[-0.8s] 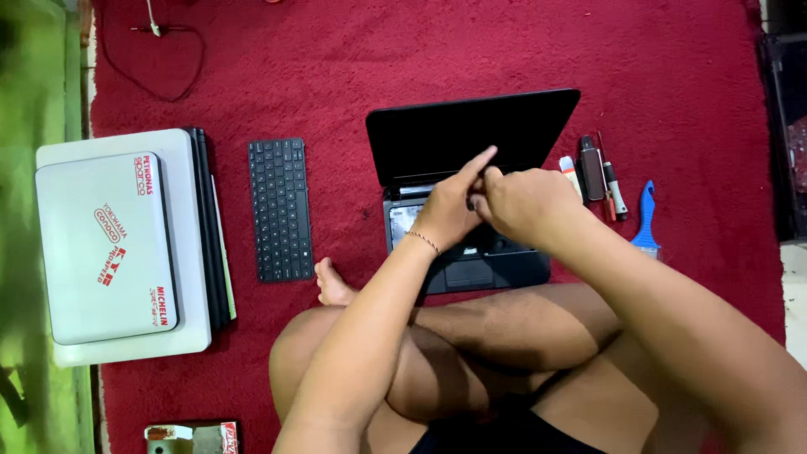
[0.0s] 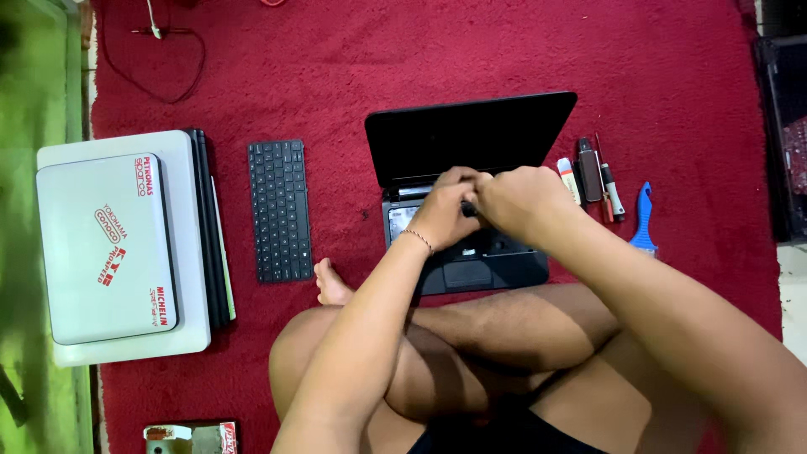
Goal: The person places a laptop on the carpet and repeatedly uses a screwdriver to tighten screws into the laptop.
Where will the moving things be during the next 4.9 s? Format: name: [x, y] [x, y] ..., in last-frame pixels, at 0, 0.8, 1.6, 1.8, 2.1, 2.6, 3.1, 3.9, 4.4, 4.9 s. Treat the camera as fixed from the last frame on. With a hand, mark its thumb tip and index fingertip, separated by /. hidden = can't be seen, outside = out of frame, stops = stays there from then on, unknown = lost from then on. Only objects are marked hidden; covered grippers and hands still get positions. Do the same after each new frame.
black and white screwdriver: [470, 206] [481, 203] [514, 202] [521, 211] [511, 214] [508, 212] [520, 199] [526, 201] [525, 206] [586, 184]
left hand: [486, 215]/[478, 202] [457, 224]/[451, 210] [360, 198]/[364, 192] [351, 211]/[357, 208] [360, 214]/[366, 212] [360, 211]/[365, 215] [370, 210]/[371, 212] [445, 207]/[450, 207] [449, 210]/[453, 214] [480, 231]/[481, 211]
right hand: [485, 198]/[491, 190] [487, 209]/[491, 189] [508, 215]/[524, 202] [523, 217]/[536, 212] [515, 218]/[526, 210] [512, 215]/[520, 206] [524, 201]/[532, 191] [536, 200]/[552, 192] [536, 205]/[555, 195] [593, 179]/[613, 173]

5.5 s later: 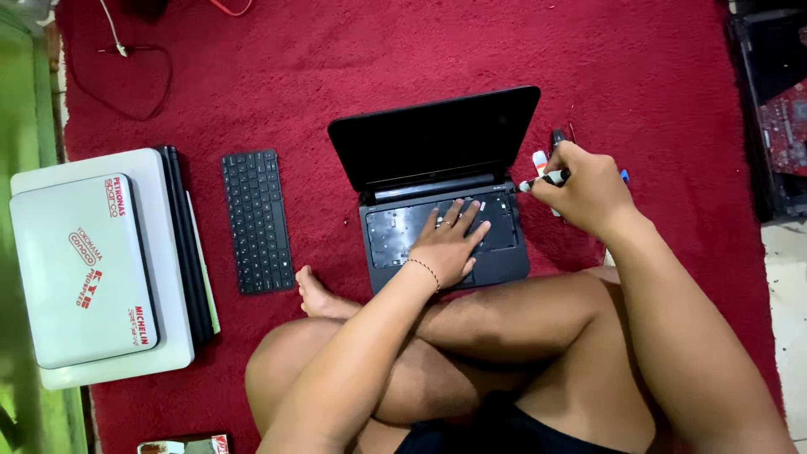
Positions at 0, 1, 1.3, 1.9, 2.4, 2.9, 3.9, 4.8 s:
black and white screwdriver: [542, 182] [526, 179] [518, 179] [497, 173] [502, 181] [502, 178] [502, 178] [511, 187]
left hand: [472, 261]/[484, 225] [470, 263]/[480, 226] [489, 216]/[487, 188] [509, 179]/[510, 156] [524, 186]/[521, 145] [527, 180]/[524, 151] [524, 188]/[521, 142] [415, 211]/[415, 156]
right hand: [543, 185]/[552, 171] [517, 184]/[534, 159] [515, 184]/[529, 167] [507, 171]/[520, 157] [522, 168]/[528, 152] [516, 173]/[523, 153] [522, 165]/[537, 161] [527, 185]/[522, 175]

